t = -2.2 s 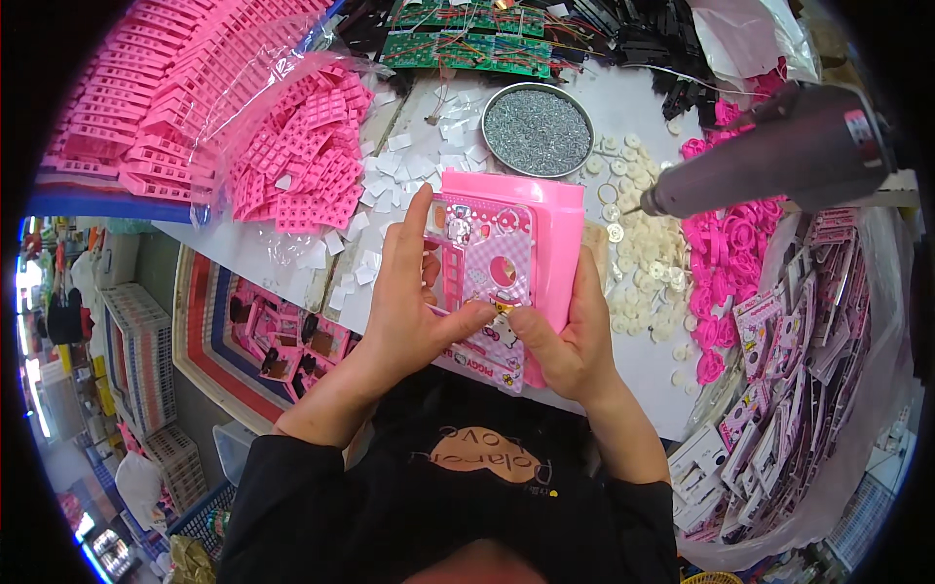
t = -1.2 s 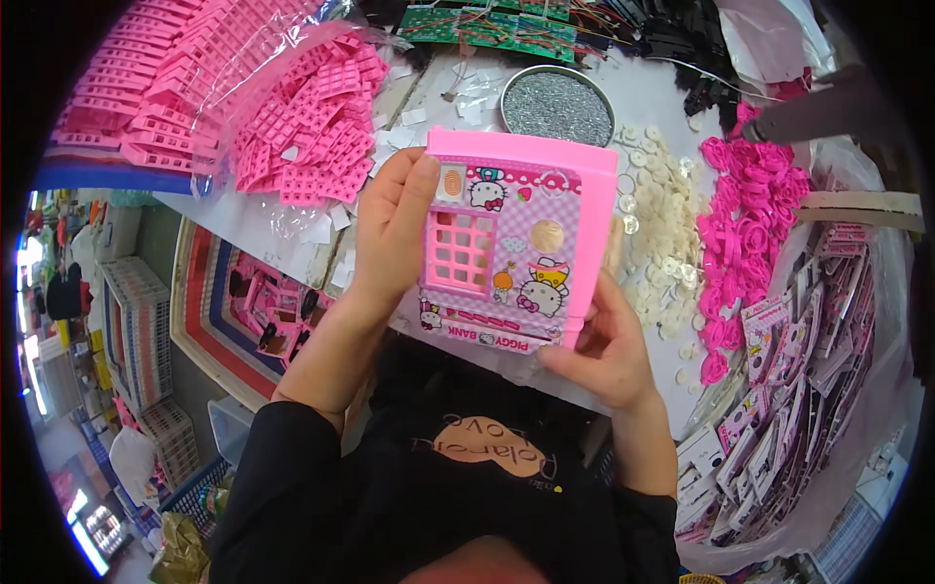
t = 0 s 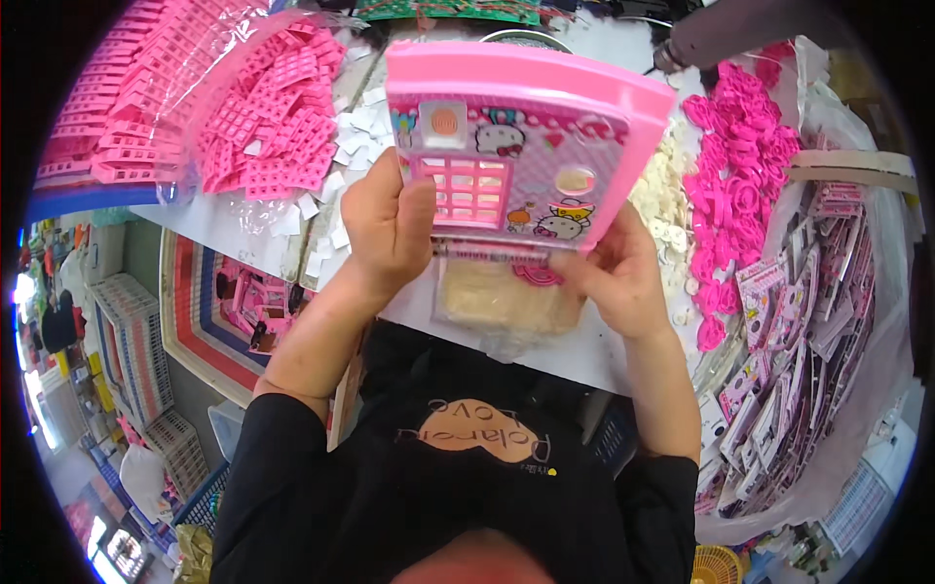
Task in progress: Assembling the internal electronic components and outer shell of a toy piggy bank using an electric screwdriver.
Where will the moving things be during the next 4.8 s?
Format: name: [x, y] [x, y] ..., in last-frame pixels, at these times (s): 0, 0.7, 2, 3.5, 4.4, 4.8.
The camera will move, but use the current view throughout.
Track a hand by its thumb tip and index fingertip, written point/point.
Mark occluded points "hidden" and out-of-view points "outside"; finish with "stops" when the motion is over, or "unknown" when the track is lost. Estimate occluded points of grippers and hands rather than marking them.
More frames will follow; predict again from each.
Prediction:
pink piggy bank door panel: [519, 153] [529, 236] [513, 228] stops
gray electric screwdriver: [745, 26] [745, 26] [745, 26] [736, 37] [681, 306] [684, 281]
small white plastic disc: hidden hidden [547, 305] [542, 262] stops
left hand: [430, 177]/[439, 156] [468, 262]/[516, 230] [531, 326]/[529, 316] [530, 85]/[518, 86] [536, 302]/[537, 290] [526, 299]/[533, 277]
right hand: [553, 258]/[565, 182] [574, 264]/[582, 213] [549, 312]/[561, 298] [755, 82]/[768, 30] [638, 372]/[663, 293] [589, 269]/[602, 233]

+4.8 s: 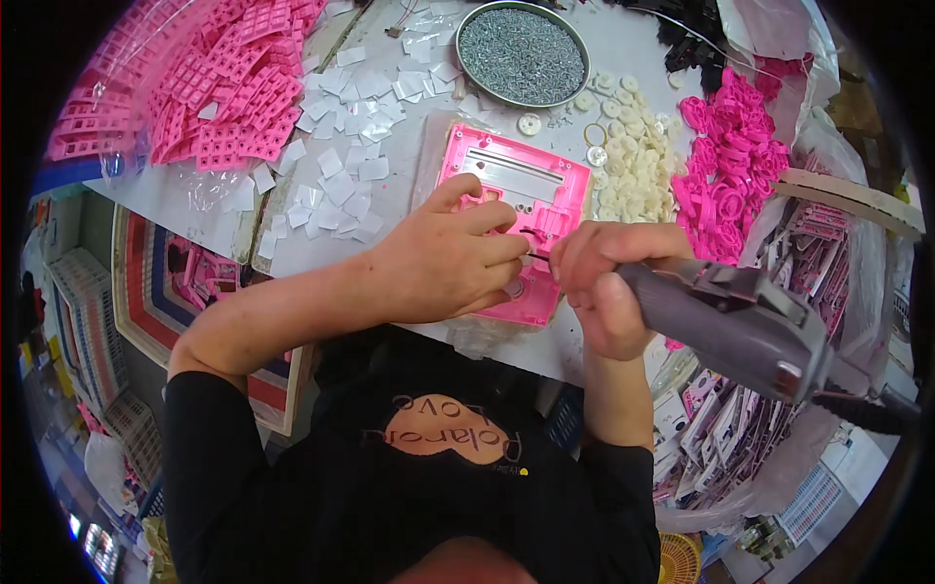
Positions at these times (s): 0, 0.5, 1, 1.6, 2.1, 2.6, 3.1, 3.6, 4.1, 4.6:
gray electric screwdriver: [709, 318] [730, 261] [786, 256] [836, 60] stops
pink keypad button sheet: hidden hidden [290, 68] [480, 240] [473, 216] hidden hidden hidden [473, 209] [473, 209]
brown-backed circuit board with wires: hidden hidden hidden hidden hidden hidden outside outside hidden [403, 150]
left hand: [499, 290]/[509, 269] [488, 266]/[497, 254] [265, 73]/[270, 73] [438, 284]/[457, 270] [377, 224]/[385, 211] [406, 63]/[409, 47] outside outside unknown
right hand: [588, 276]/[605, 238] [640, 280]/[634, 202] [721, 233]/[732, 140] [494, 232]/[494, 220] [475, 201]/[488, 168] [438, 331]/[452, 216] [443, 322]/[452, 216] [444, 317]/[449, 215] [446, 317]/[453, 210] [486, 158]/[474, 128]

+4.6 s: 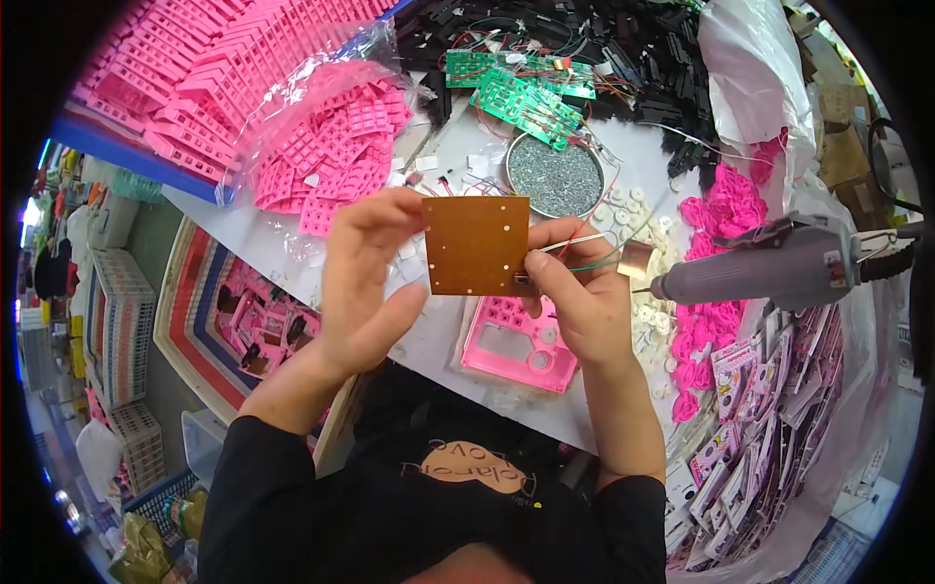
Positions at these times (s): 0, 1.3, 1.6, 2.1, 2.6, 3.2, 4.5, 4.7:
gray electric screwdriver: [763, 267] [763, 267] [763, 267] [763, 267] [763, 267] [763, 267] [763, 267] [757, 155]
brown-backed circuit board with wires: [476, 245] [448, 273] [466, 303] [498, 432] [527, 346] [518, 304] stops
left hand: [436, 277]/[411, 214] [430, 293]/[480, 282] [462, 325]/[488, 316] [460, 426]/[489, 417] [470, 395]/[492, 346] [465, 396]/[482, 331] [540, 161]/[529, 159] [544, 235]/[548, 231]
right hand: [526, 255]/[519, 235] [508, 277]/[486, 285] [558, 306]/[533, 303] [635, 459]/[657, 412] [529, 351]/[518, 298] [532, 309]/[553, 252] [649, 284]/[638, 252] [763, 158]/[760, 125]

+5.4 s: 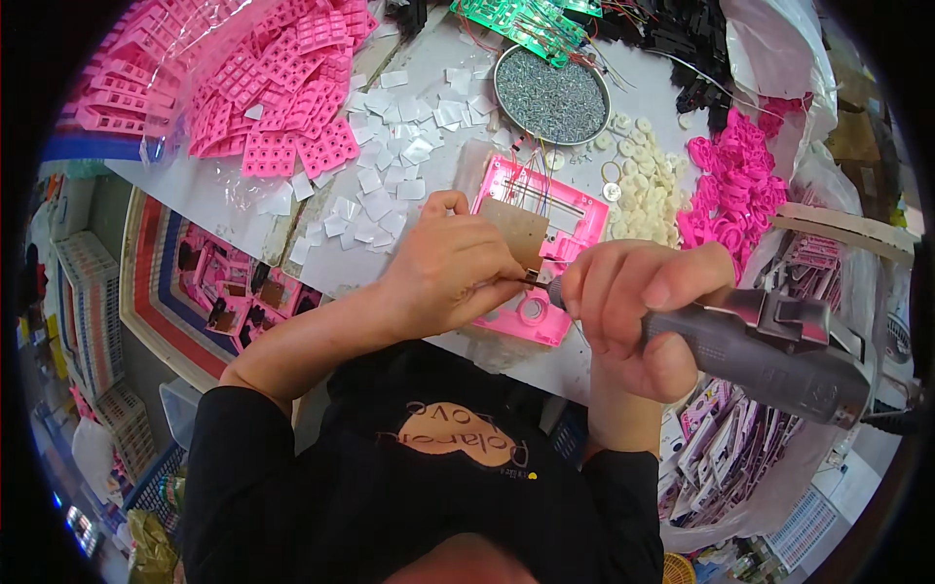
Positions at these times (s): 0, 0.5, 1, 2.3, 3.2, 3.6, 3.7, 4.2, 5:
gray electric screwdriver: [730, 346] [701, 271] [694, 258] [639, 365] [675, 239] [643, 213] [656, 197] [780, 145] [780, 145]
left hand: [513, 289]/[510, 281] [490, 292]/[488, 280] [492, 283]/[491, 271] [529, 163]/[525, 153] [473, 301]/[471, 280] [478, 329]/[487, 308] [481, 335]/[488, 317] [477, 263]/[477, 238] [484, 293]/[487, 277]
right hand: [657, 381]/[667, 296] [604, 237]/[615, 208] [593, 263]/[604, 215] [495, 321]/[521, 296] [541, 222]/[547, 186] [480, 208]/[506, 188] [499, 199]/[517, 161] [504, 272]/[501, 226] [521, 261]/[522, 257]

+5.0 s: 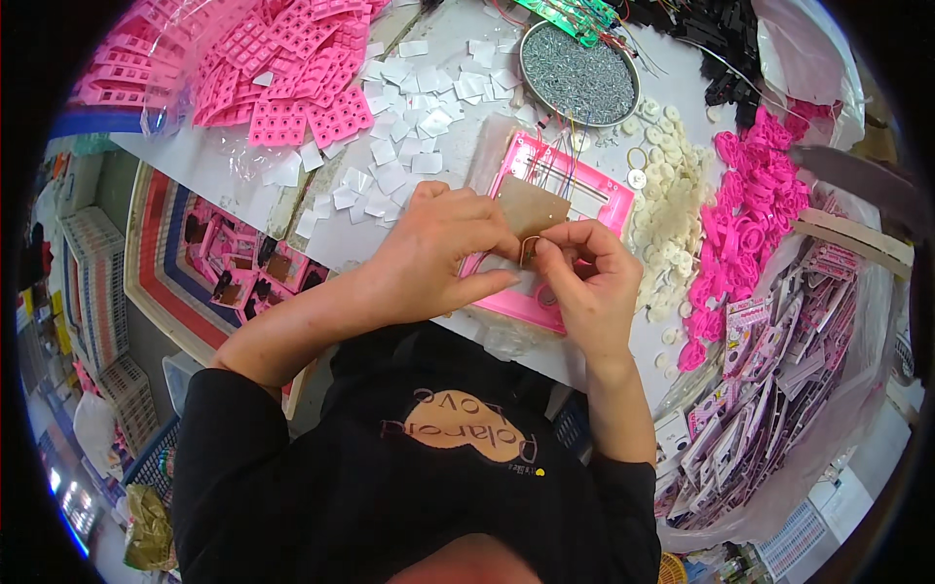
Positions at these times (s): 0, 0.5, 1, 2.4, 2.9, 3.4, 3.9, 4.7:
left hand: [499, 275]/[503, 258] [491, 258]/[502, 250] [494, 270]/[496, 254] [493, 265]/[497, 253] [495, 263]/[498, 255] [499, 257]/[509, 244] [499, 277]/[526, 241] [499, 265]/[510, 258]
right hand: [540, 243]/[541, 240] [530, 255]/[537, 251] [536, 254]/[542, 249] [519, 274]/[525, 252] [525, 265]/[531, 256] [514, 285]/[517, 270] [521, 279]/[526, 268] [525, 285]/[530, 271]

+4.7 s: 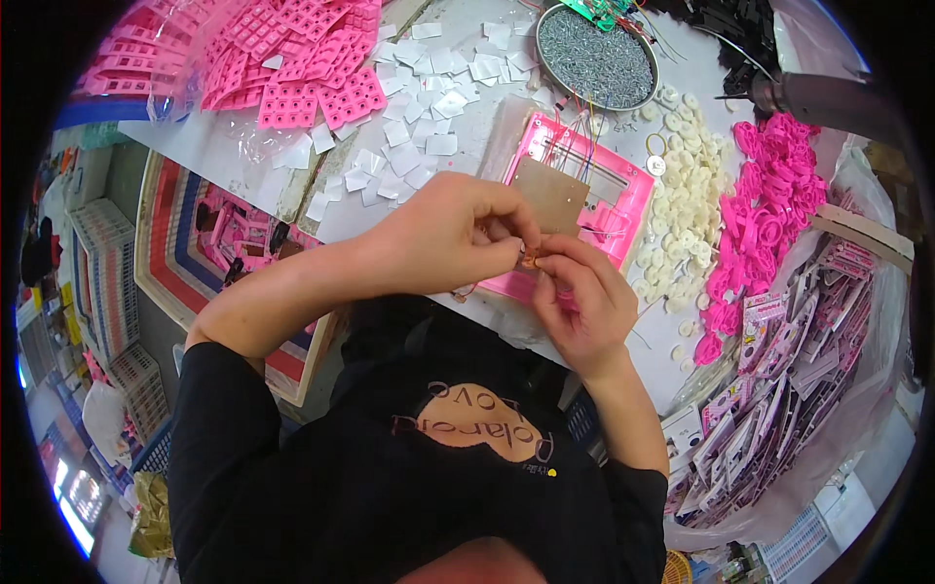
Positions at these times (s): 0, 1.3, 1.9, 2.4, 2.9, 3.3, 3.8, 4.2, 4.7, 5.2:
left hand: [515, 250]/[527, 243] [469, 292]/[472, 232] [480, 238]/[505, 214] [510, 242]/[517, 231] [494, 209]/[495, 196] [508, 222]/[507, 208] [532, 320]/[556, 307] [524, 313]/[547, 304] [524, 329]/[578, 313] [517, 308]/[552, 296]
right hand: [542, 271]/[548, 256] [531, 301]/[517, 259] [537, 307]/[512, 263] [540, 306]/[524, 269] [517, 266]/[527, 257] [536, 258]/[548, 231] [598, 316]/[597, 303] [585, 319]/[591, 306] [586, 344]/[584, 314] [578, 167]/[595, 169]

